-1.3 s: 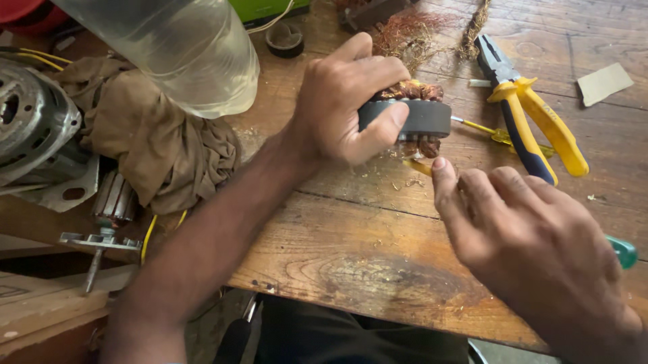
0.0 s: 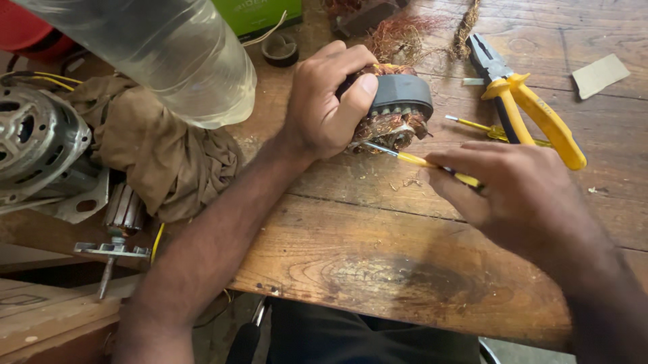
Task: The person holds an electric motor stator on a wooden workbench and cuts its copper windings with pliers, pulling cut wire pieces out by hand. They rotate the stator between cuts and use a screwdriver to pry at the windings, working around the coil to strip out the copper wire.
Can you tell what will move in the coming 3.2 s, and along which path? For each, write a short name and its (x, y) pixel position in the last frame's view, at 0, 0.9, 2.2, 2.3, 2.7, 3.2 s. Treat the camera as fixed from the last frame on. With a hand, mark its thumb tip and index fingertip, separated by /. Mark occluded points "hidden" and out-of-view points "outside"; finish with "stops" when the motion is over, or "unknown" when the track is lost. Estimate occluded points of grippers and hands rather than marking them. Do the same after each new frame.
motor stator with copper windings: (391, 106) (392, 100) (385, 90) (385, 89) (388, 98) (383, 91)
green-handled screwdriver with yellow shaft: (480, 186) (483, 189) (419, 223) (420, 224) (419, 222) (448, 222)
left hand: (370, 83)/(369, 73) (381, 79)/(367, 78) (372, 61)/(351, 79) (372, 62)/(351, 78) (384, 79)/(361, 82) (402, 91)/(390, 49)
right hand: (433, 187)/(433, 173) (450, 189)/(463, 182) (403, 213)/(409, 205) (403, 208)/(409, 202) (393, 192)/(405, 201) (410, 182)/(399, 148)

